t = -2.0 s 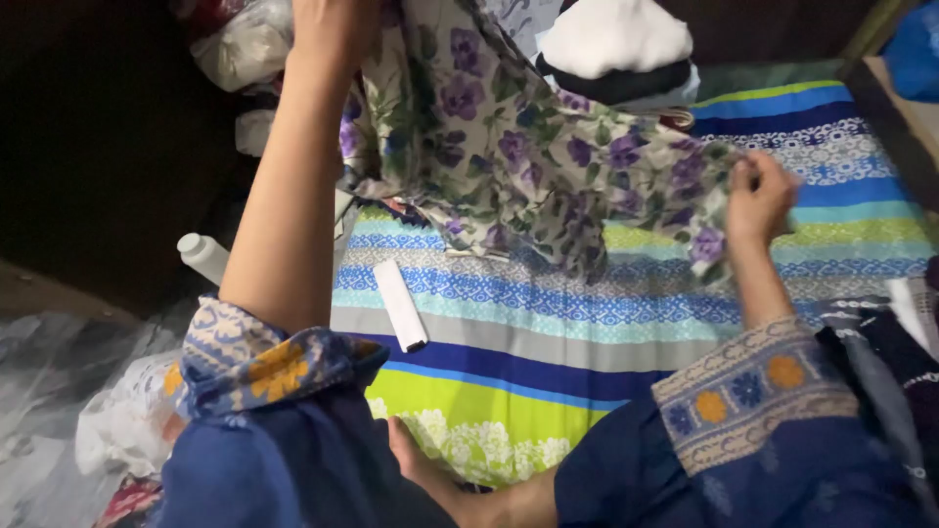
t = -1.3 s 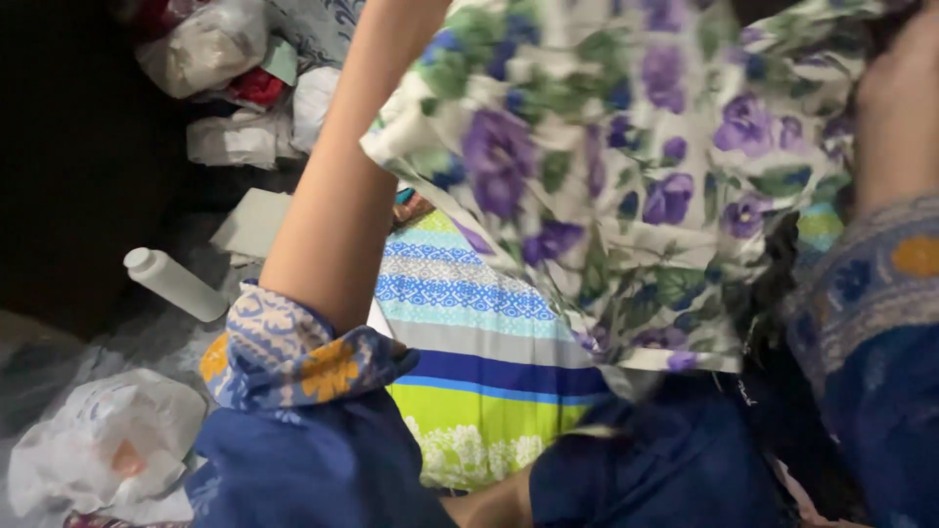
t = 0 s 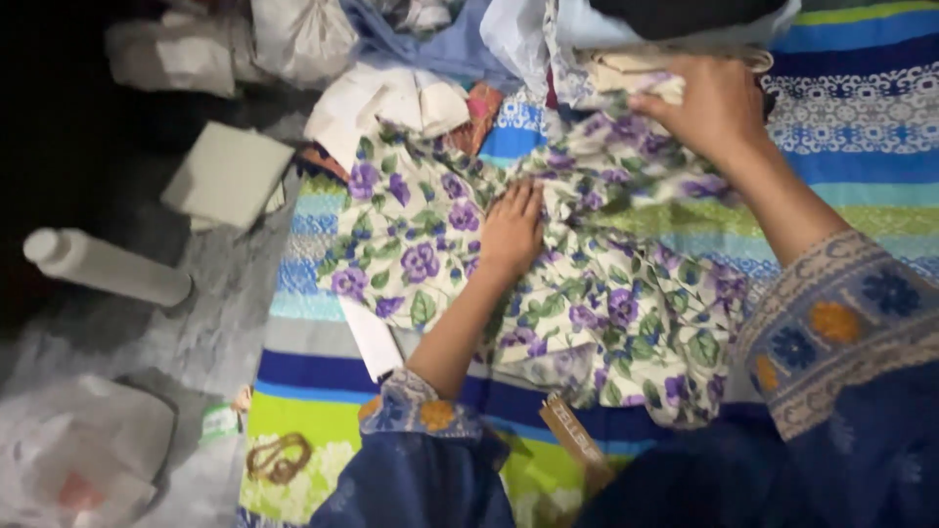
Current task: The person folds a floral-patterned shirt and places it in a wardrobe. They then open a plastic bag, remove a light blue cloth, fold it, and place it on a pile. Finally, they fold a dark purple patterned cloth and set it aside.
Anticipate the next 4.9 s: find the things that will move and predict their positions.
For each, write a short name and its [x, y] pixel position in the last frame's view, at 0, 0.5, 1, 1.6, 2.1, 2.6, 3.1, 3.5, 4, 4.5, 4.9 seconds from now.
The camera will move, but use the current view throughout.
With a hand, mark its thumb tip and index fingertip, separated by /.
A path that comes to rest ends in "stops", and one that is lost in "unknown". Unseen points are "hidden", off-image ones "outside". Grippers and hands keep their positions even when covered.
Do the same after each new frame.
purple floral shirt: [543, 264] [536, 263] [529, 279] [538, 277] [537, 270] [544, 280] [549, 273] [549, 270] [562, 269] [556, 264] [536, 254]
left hand: [540, 222]/[535, 184] [489, 265]/[487, 265] [471, 303]/[487, 289] [461, 298]/[478, 274] [471, 309]/[469, 305] [454, 283]/[437, 268] [558, 321]/[533, 261] [566, 332]/[543, 261] [567, 324]/[542, 255] [564, 328]/[537, 257] [599, 342]/[585, 280]
right hand: [631, 114]/[662, 87] [508, 359]/[477, 298] [539, 367]/[502, 324] [535, 393]/[478, 381] [534, 278]/[560, 237] [558, 250]/[560, 228] [520, 290]/[525, 240] [679, 286]/[695, 230] [686, 388]/[650, 356] [779, 386]/[776, 371] [702, 258]/[710, 238]

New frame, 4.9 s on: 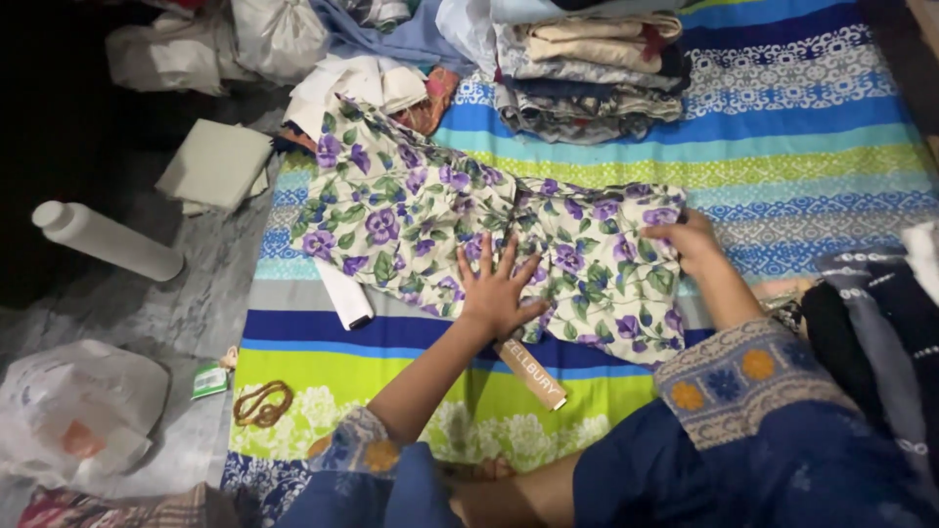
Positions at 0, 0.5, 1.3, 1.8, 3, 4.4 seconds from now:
left hand: [549, 305]/[537, 253] [547, 305]/[536, 251] [542, 309]/[533, 255] [540, 311]/[533, 256] [540, 307]/[531, 255] [407, 261]/[372, 230]
right hand: [644, 232]/[652, 215] [688, 208]/[688, 176] [656, 224]/[689, 204] [550, 248]/[575, 218] [640, 243]/[679, 228] [487, 259]/[483, 234]

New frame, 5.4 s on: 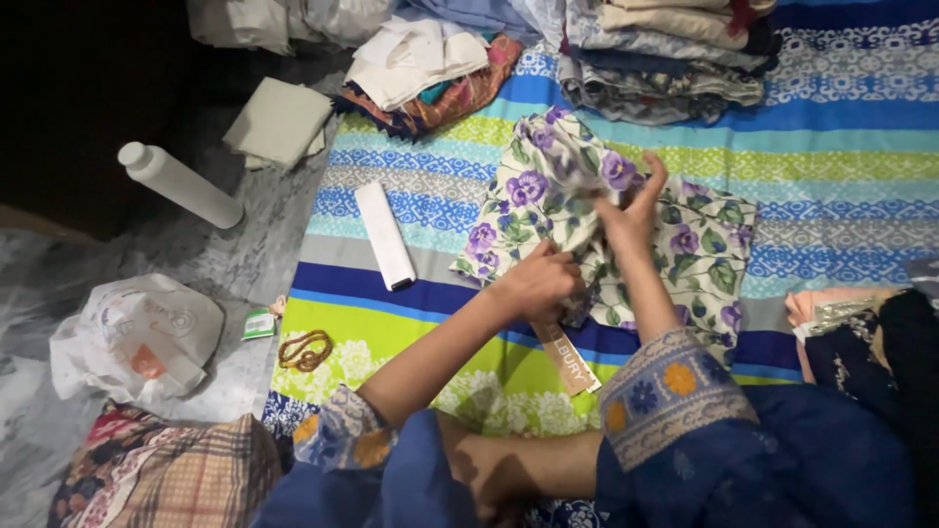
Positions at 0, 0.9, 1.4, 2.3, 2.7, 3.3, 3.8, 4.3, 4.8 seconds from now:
purple floral shirt: [602, 227] [592, 237] [596, 245] [674, 253] [684, 250] [679, 234] [616, 198] [563, 189] [555, 196]
left hand: [550, 311]/[569, 295] [547, 227]/[531, 194] [512, 242]/[485, 223] [604, 250]/[592, 241] [618, 246]/[608, 261] [609, 213]/[636, 217] [565, 231]/[568, 222] [496, 220]/[487, 188] [549, 231]/[547, 189]
right hand: [599, 199]/[649, 150] [519, 142]/[505, 123] [564, 156]/[572, 127] [706, 269]/[710, 209] [711, 259]/[792, 249] [702, 248]/[692, 248] [596, 239]/[595, 222] [659, 225]/[703, 198] [558, 237]/[565, 195]

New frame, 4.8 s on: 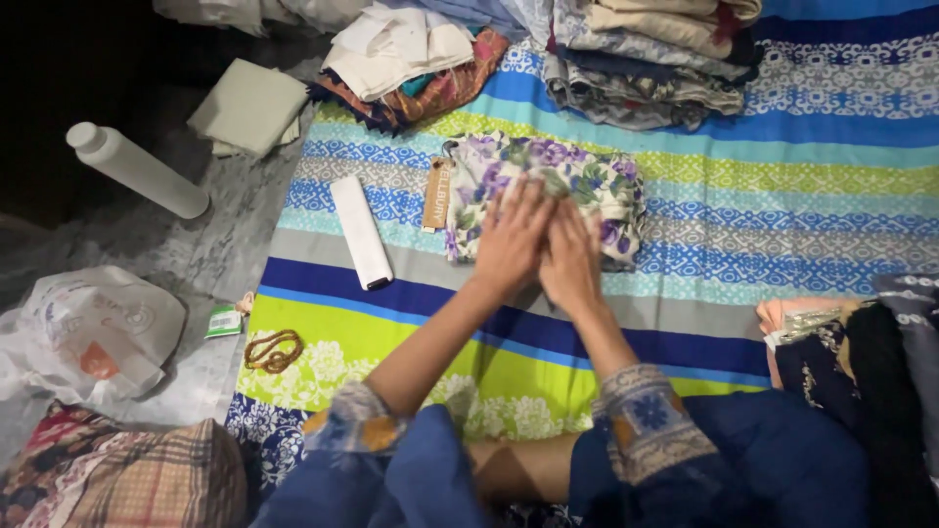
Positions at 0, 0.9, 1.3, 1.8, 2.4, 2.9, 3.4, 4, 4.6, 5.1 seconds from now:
purple floral shirt: [543, 198] [546, 203] [548, 198] [548, 200] [553, 197] [548, 204] [546, 207] [556, 207] stops
left hand: [535, 232]/[535, 190] [442, 214]/[429, 198] [434, 190]/[425, 187] [522, 253]/[531, 218] [524, 264]/[531, 228] [523, 217]/[499, 171] [527, 233]/[499, 191] [537, 243]/[528, 205] [541, 250]/[525, 226] [539, 248]/[522, 223]
right hand: [544, 238]/[552, 197] [589, 211]/[625, 182] [596, 212]/[629, 185] [587, 216]/[595, 200] [545, 199]/[548, 187] [542, 197]/[549, 179] [542, 208]/[559, 191] [549, 203]/[566, 188] stops

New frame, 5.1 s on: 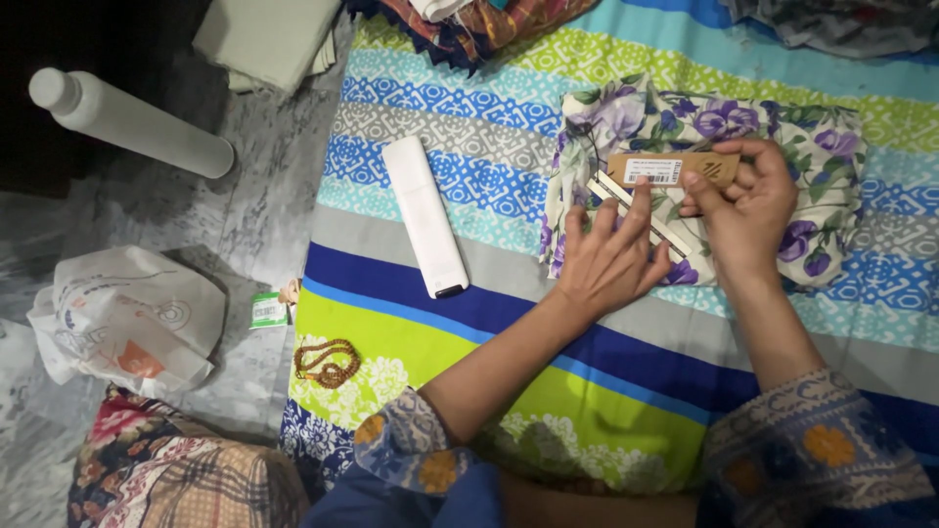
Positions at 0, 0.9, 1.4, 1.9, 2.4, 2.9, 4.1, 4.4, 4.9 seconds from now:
purple floral shirt: [701, 186] [702, 184] [731, 187] [729, 169] [699, 130] [698, 131] [711, 132] [748, 101] hidden
left hand: [665, 244]/[639, 205] [654, 243]/[664, 194] [639, 191]/[588, 158] [609, 170]/[626, 198] [702, 123]/[684, 48] [702, 125]/[678, 45] [616, 164]/[605, 110] [565, 101]/[607, 95] unknown
right hand: [688, 170]/[720, 147] [698, 179]/[696, 171] [646, 236]/[648, 191] [794, 142]/[781, 119] [722, 126]/[750, 77] [857, 94]/[899, 48] [812, 145]/[777, 139] [853, 151]/[818, 122] unknown

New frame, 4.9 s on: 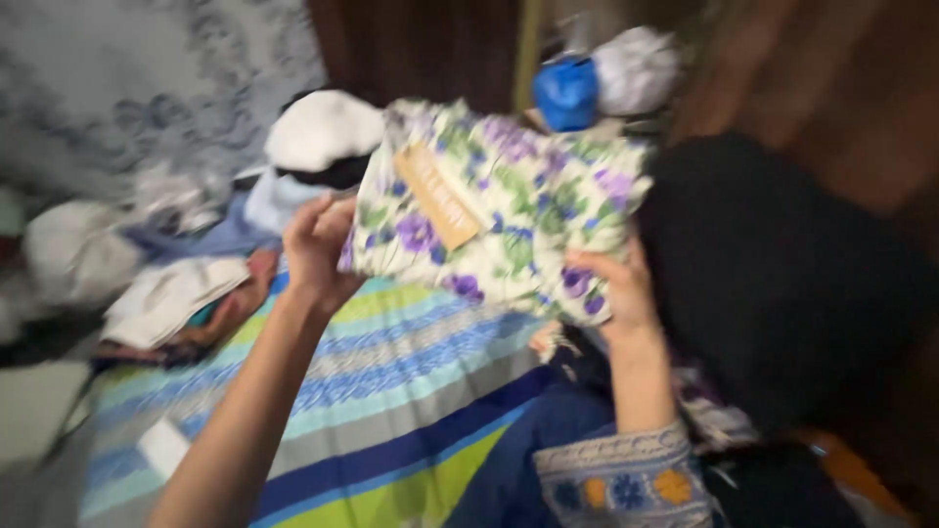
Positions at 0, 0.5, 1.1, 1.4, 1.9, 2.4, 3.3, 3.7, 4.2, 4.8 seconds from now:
purple floral shirt: [496, 205] [820, 203] [807, 196] [792, 200] [786, 201] [819, 212] hidden hidden hidden hidden
left hand: [327, 197]/[398, 193] [692, 156]/[650, 134] [818, 137]/[833, 77] [802, 197]/[800, 152] [797, 202]/[799, 153] [747, 144]/[763, 80] [290, 200]/[253, 139] [350, 285]/[306, 239] [262, 357]/[242, 302] [98, 400]/[90, 444]
right hand: [577, 261]/[594, 201] [880, 264]/outside [834, 160]/[865, 112] [794, 204]/[826, 169] [792, 208]/[823, 173] [779, 194]/[830, 151] [284, 190]/[281, 139] [336, 270]/[306, 230] [288, 295]/[266, 269] [385, 314]/[366, 291]

